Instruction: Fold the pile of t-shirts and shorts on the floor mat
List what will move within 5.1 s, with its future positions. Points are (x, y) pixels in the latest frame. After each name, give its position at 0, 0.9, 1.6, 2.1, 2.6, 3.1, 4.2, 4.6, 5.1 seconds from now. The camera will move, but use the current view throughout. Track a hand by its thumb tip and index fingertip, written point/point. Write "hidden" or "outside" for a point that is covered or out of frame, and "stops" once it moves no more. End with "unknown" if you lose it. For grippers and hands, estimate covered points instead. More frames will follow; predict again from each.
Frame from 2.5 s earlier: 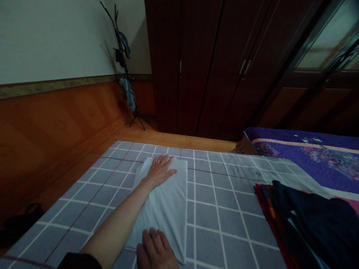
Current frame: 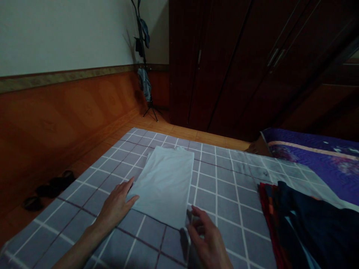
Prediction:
light blue t-shirt: (165, 183) (167, 188) hidden outside outside outside stops
left hand: (136, 193)/(135, 178) (146, 190)/(142, 184) unknown

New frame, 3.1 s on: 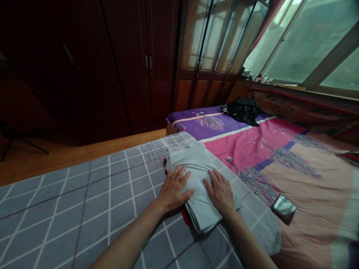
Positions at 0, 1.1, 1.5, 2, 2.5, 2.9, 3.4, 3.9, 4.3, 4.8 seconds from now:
left hand: (193, 192)/(192, 174) (192, 193)/(177, 165) (191, 194)/(177, 166) (191, 195)/(176, 167) (191, 193)/(179, 165) (200, 212)/(195, 179) (196, 207)/(192, 176) (189, 191)/(187, 174) (173, 206)/(172, 188) (171, 207)/(170, 191)
right hand: (205, 181)/(209, 171) (172, 160)/(175, 152) (193, 166)/(199, 155) (201, 172)/(209, 160) (210, 172)/(214, 170) (187, 167)/(188, 155) (217, 170)/(218, 174) (216, 177)/(223, 184) (213, 174)/(218, 181) (212, 173)/(211, 178)

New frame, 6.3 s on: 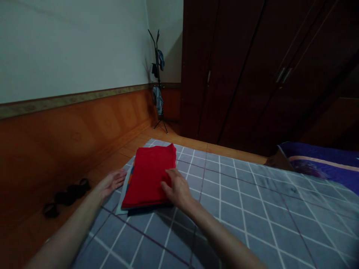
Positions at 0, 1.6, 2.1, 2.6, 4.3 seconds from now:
red t-shirt: (150, 176) hidden (158, 224) hidden (138, 212)
red garment: hidden (156, 190) (156, 190) hidden (150, 201)
right hand: (163, 181)/(163, 171) (196, 178)/(191, 179) stops

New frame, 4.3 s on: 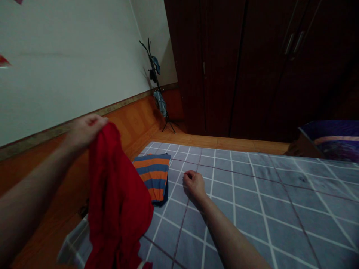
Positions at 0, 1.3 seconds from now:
red t-shirt: (107, 205) (135, 211)
red garment: (134, 198) (148, 193)
orange and blue striped t-shirt: (153, 176) (161, 185)
left hand: (115, 125)/(114, 124) (167, 158)/(166, 155)

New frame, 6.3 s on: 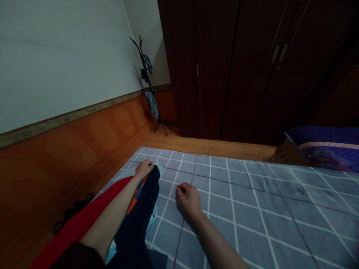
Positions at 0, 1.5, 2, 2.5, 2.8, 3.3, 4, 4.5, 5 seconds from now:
light blue t-shirt: (152, 217) hidden hidden (142, 197) (143, 194) (144, 201) (144, 200) (156, 227) (209, 256)
red t-shirt: hidden hidden hidden (82, 212) (78, 217) (63, 232) stops
orange and blue striped t-shirt: hidden hidden hidden outside outside hidden hidden (59, 264) (59, 264)
navy blue garment: hidden hidden hidden (117, 265) (117, 266) outside outside outside (127, 233)
right hand: (180, 189)/(176, 190) (180, 189)/(177, 190) (180, 188)/(177, 190) (180, 188)/(176, 189) (178, 187)/(176, 189) (178, 193)/(176, 190) (175, 191)/(174, 194) (204, 202)/(210, 205) (279, 254)/(283, 254)

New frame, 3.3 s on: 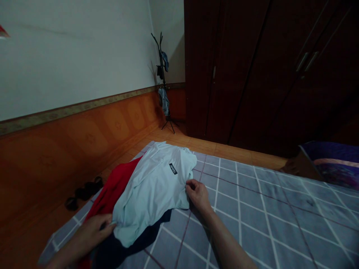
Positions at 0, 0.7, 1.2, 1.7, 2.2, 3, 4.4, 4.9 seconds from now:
light blue t-shirt: (156, 188) (157, 188) (177, 208) (214, 243) (217, 241) (216, 244) (243, 257) (239, 208)
red t-shirt: (112, 191) (112, 191) (112, 191) (112, 191) (112, 187) (158, 161) stops
orange and blue striped t-shirt: hidden hidden (104, 220) (104, 220) (154, 186) (158, 185) (158, 185) hidden
navy blue garment: (132, 245) (132, 245) (132, 245) (141, 212) (130, 206) (155, 179) stops
left hand: (116, 220)/(104, 228) (131, 187)/(130, 187) (155, 233)/(157, 234) (168, 192)/(178, 175) (140, 177)/(151, 170) (191, 179)/(192, 173) outside/(211, 260) (187, 171)/(188, 166)
right hand: (187, 186)/(185, 184) (186, 184)/(185, 186) (221, 193)/(225, 197) (283, 250)/(286, 252) (264, 248)/(265, 251) (265, 248)/(265, 253) outside outside

